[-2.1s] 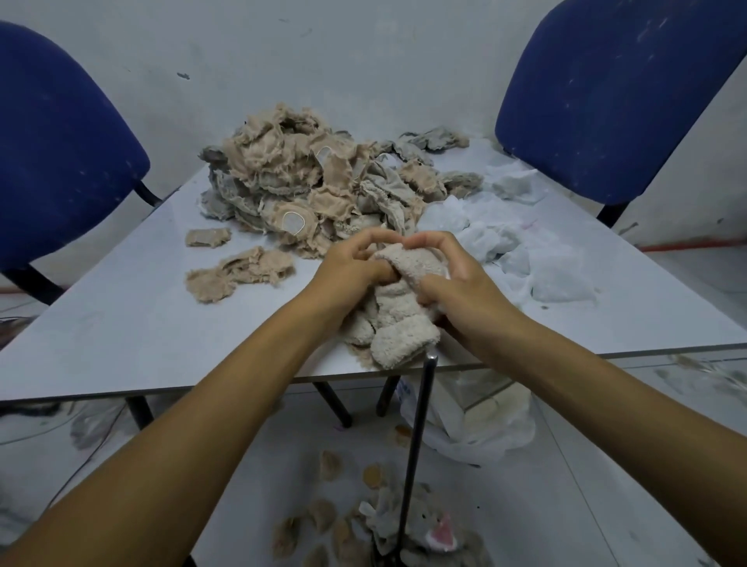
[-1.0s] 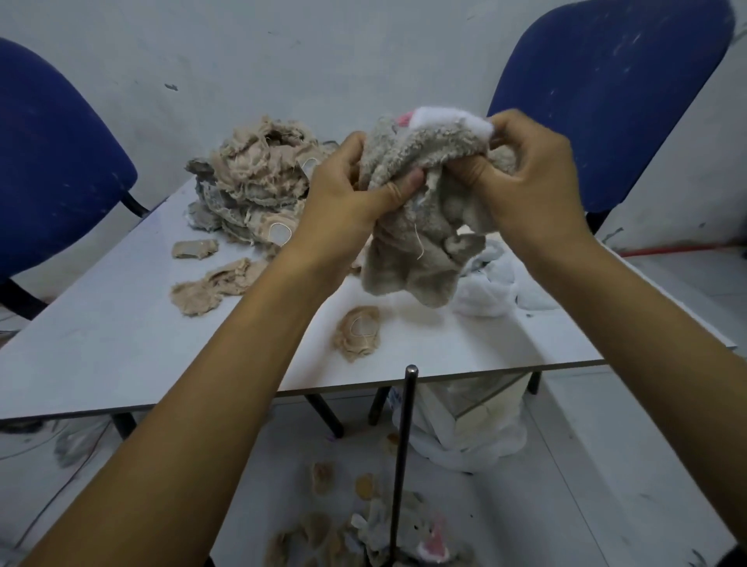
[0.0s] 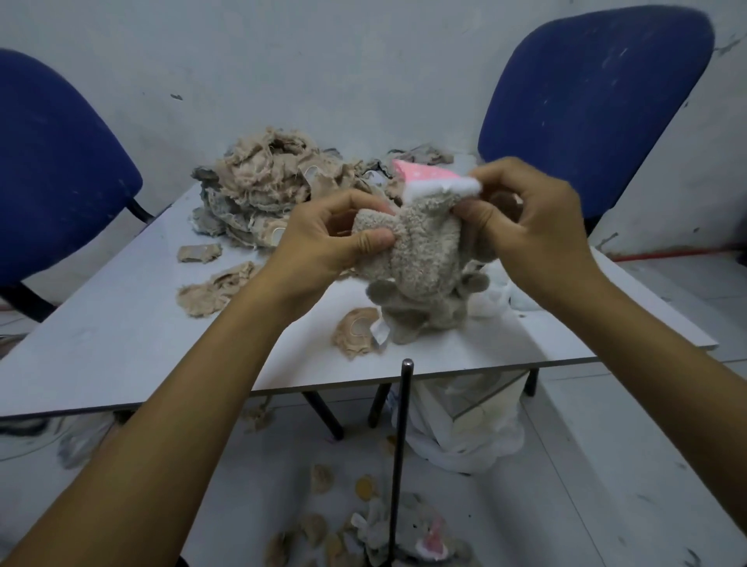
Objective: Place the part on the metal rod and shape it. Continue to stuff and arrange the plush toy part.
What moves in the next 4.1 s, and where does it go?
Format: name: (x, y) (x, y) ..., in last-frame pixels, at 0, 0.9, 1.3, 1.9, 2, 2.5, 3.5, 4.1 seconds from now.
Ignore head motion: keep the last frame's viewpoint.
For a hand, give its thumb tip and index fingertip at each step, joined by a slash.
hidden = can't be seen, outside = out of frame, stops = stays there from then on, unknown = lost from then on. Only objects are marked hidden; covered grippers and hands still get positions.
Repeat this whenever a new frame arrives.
grey plush toy skin with pink hat: (425, 251) (448, 454) (473, 547) stops
small tan plush piece with orange pad: (355, 332) (362, 335) (384, 300) (408, 278) (406, 284) (412, 299) (424, 289) (377, 330)
left hand: (393, 236)/(392, 215) (372, 322)/(364, 320) (384, 272)/(372, 275) (416, 277)/(413, 265) (415, 282)/(409, 275) (421, 265)/(423, 287) (418, 292)/(397, 308) (395, 280)/(406, 305)
right hand: (454, 194)/(456, 175) (453, 195)/(437, 217) (395, 305)/(400, 291) (429, 265)/(427, 261) (428, 267)/(423, 265) (417, 306)/(410, 301) (426, 295)/(455, 313) (441, 314)/(413, 285)

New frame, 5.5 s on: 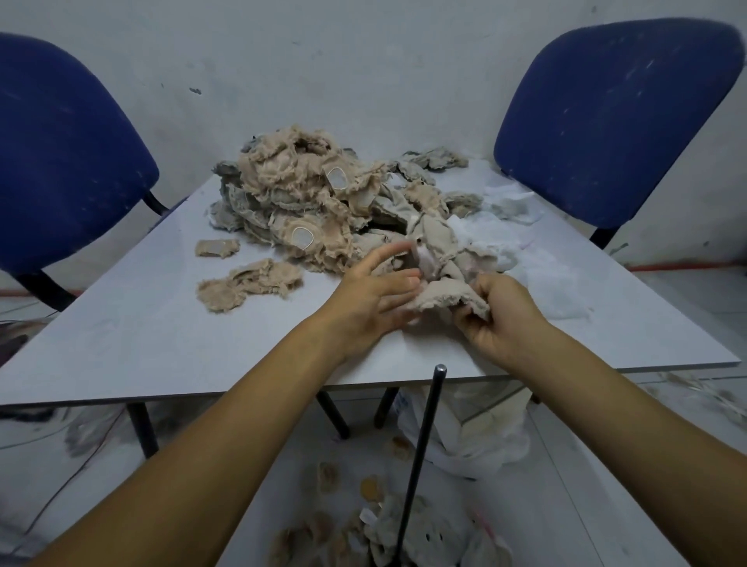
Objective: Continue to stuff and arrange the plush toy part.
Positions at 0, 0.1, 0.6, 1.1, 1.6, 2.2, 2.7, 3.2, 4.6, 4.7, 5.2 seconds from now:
grey plush toy skin with pink hat: (441, 271) (446, 272) (450, 290) (406, 296) (406, 317) (416, 339) (420, 335) (450, 336) (460, 391) (451, 409) (437, 435)
left hand: (419, 286)/(414, 241) (422, 294)/(427, 252) (423, 267)/(410, 251) (397, 259)/(392, 248) (401, 264)/(385, 238) (412, 307)/(406, 322) (394, 324)/(396, 326) (431, 328)/(396, 329) (427, 366)/(404, 382) (424, 391)/(406, 412) (415, 470)/(416, 436)
right hand: (465, 303)/(445, 275) (465, 304)/(442, 276) (464, 292)/(458, 272) (424, 295)/(401, 269) (417, 316)/(418, 295) (404, 356)/(442, 340) (419, 365)/(430, 348) (452, 340)/(458, 322) (457, 388)/(457, 376) (452, 412)/(455, 403) (445, 465)/(435, 434)

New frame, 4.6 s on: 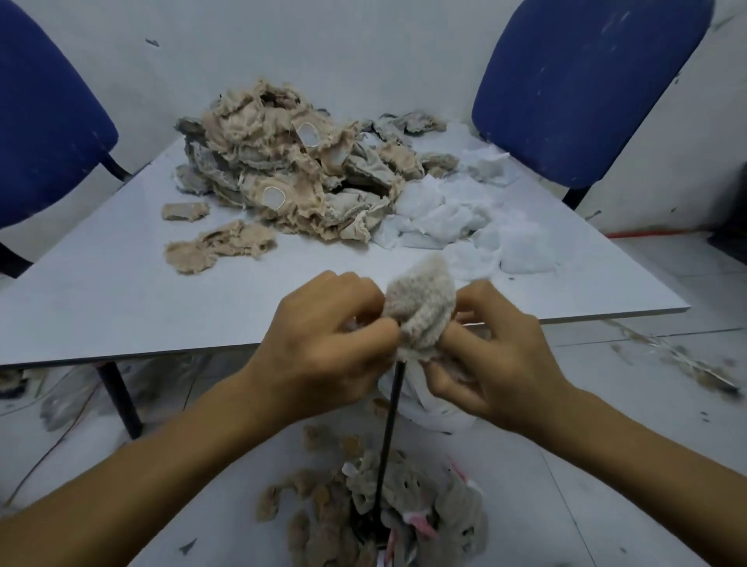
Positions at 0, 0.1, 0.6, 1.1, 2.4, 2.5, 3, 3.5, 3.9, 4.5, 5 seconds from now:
grey plush toy skin with pink hat: (418, 313) (413, 338) (403, 366) (402, 271) (406, 278) (385, 265) (398, 267) (415, 270) (386, 255) (377, 247) (390, 243)
left hand: (395, 309)/(373, 325) (394, 336)/(377, 356) (386, 410)/(388, 382) (408, 327)/(395, 317) (423, 272)/(406, 266) (401, 256)/(378, 249) (404, 253)/(401, 261) (438, 270)/(418, 267) (384, 259)/(377, 254) (370, 251)/(366, 253) (392, 261)/(380, 271)
right hand: (426, 332)/(426, 322) (422, 357)/(425, 350) (416, 408)/(408, 382) (425, 301)/(447, 303) (416, 256)/(431, 259) (411, 250)/(405, 248) (405, 270)/(434, 288) (427, 259)/(442, 258) (394, 255)/(411, 273) (390, 273)/(386, 266) (395, 266)/(407, 275)

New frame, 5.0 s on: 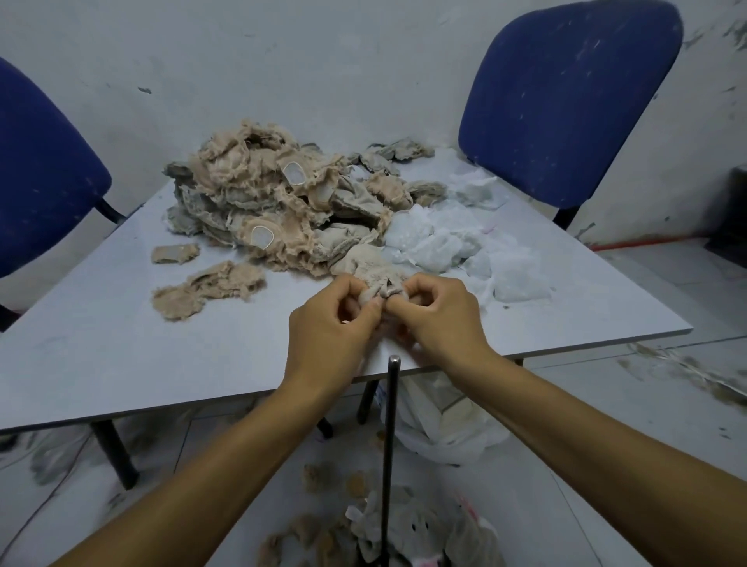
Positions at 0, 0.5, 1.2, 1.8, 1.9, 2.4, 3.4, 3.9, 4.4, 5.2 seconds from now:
grey plush toy skin with pink hat: (378, 281) (387, 268) (377, 268) (365, 290) (364, 290) (363, 286) (352, 261) (399, 289) (358, 299) (388, 334)
left hand: (380, 299)/(369, 311) (381, 301)/(375, 299) (374, 299)/(362, 305) (378, 304)/(369, 275) (384, 298)/(372, 279) (373, 309)/(369, 275) (281, 278)/(293, 262) (351, 326)/(373, 271) (367, 252)/(355, 251) (393, 295)/(405, 248)
right hand: (385, 303)/(398, 312) (395, 294)/(414, 313) (380, 296)/(393, 314) (396, 284)/(404, 271) (392, 293)/(390, 287) (383, 287)/(381, 283) (424, 247)/(422, 255) (441, 239)/(434, 246) (396, 258)/(407, 222) (400, 286)/(411, 258)

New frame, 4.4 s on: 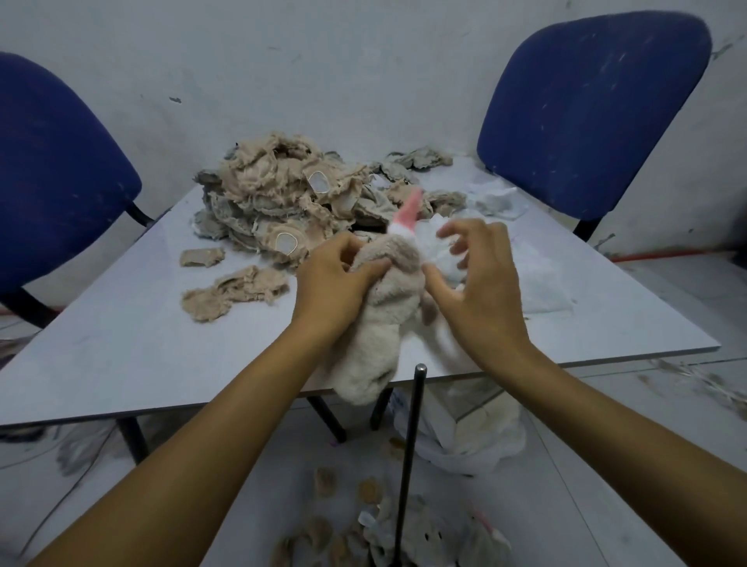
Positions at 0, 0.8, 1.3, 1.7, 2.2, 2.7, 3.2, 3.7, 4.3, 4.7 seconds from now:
grey plush toy skin with pink hat: (381, 306) (411, 341) (423, 320) (422, 370) (431, 368) (422, 385) (418, 412) (416, 401) (414, 412) (403, 402)
left hand: (391, 261)/(379, 260) (417, 304)/(429, 259) (394, 314)/(381, 347) (425, 376)/(398, 363) (391, 390)/(384, 379) (436, 401)/(423, 373) (421, 419)/(402, 411) (421, 433)/(430, 394) (408, 418)/(402, 384) (381, 434)/(396, 409)
right hand: (419, 268)/(431, 233) (424, 295)/(436, 268) (449, 321)/(449, 323) (418, 395)/(426, 382) (437, 387)/(438, 333) (456, 387)/(472, 385) (413, 427)/(445, 418) (418, 444)/(431, 426) (412, 436)/(414, 417) (418, 407)/(419, 377)

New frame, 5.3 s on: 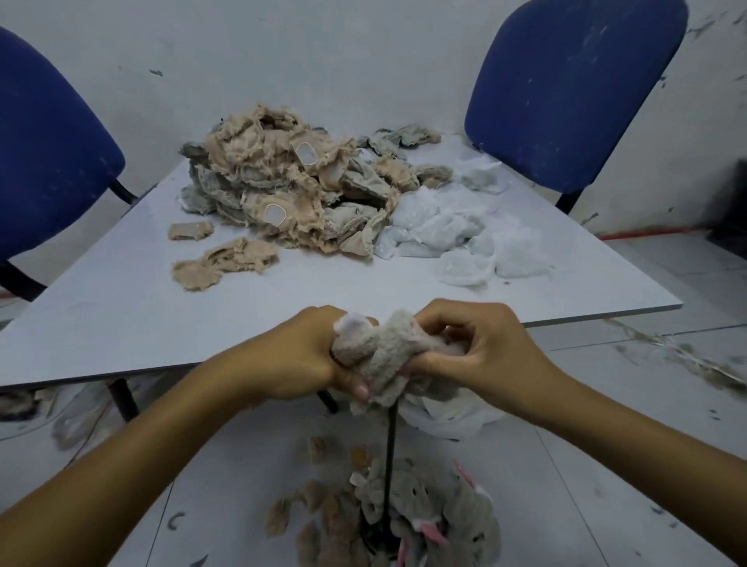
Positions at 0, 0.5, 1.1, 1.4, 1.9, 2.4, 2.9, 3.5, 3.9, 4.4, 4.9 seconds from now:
grey plush toy skin with pink hat: (388, 355) (395, 365) (389, 330) (399, 302) (415, 300) (405, 314) (388, 312) stops
wad of white stuffing: (465, 268) (465, 268) (465, 268) (465, 268) (463, 247) (445, 252) (426, 271) (428, 273) (431, 269) (425, 277) (423, 276)
left hand: (369, 389)/(380, 362) (375, 367)/(365, 361) (394, 328)/(386, 313) (347, 259)/(349, 221) (400, 287)/(407, 277) (408, 274)/(402, 276) (393, 264)/(395, 247) (391, 268)/(397, 258) stops
right hand: (398, 361)/(400, 337) (390, 384)/(398, 378) (403, 335)/(403, 305) (444, 225)/(434, 211) (465, 248)/(459, 240) (423, 263)/(440, 226) (417, 284)/(407, 269) (405, 278)/(408, 268) (410, 275)/(416, 265) (405, 276)/(410, 267) (410, 287)/(407, 264)

